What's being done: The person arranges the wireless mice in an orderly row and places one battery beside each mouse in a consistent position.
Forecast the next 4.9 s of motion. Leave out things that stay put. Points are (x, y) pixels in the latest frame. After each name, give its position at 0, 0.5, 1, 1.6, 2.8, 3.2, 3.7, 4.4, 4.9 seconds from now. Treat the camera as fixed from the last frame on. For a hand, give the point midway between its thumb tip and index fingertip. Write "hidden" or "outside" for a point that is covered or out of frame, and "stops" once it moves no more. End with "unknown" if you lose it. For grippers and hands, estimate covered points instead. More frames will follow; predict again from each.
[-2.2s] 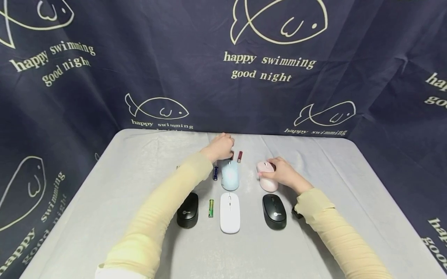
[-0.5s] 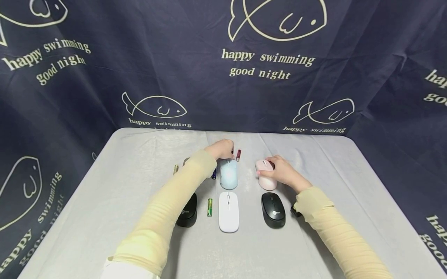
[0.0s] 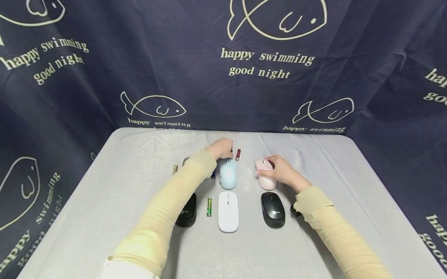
red battery: (231, 151) hidden hidden hidden (247, 178) stops
left hand: (235, 153) (232, 151) (234, 149) (241, 154) (255, 167) (257, 168) (257, 167) (252, 156) (249, 151)

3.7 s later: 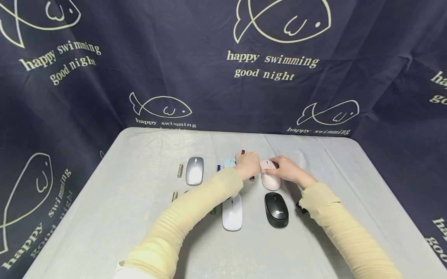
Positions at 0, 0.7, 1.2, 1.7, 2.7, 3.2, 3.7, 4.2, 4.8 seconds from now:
red battery: (243, 152) hidden hidden (244, 155) (244, 156) (243, 155) (243, 152) (247, 151) (251, 163)
left hand: (261, 167) (256, 157) (253, 151) (249, 156) (247, 159) (247, 157) (248, 152) (252, 151) (256, 163)

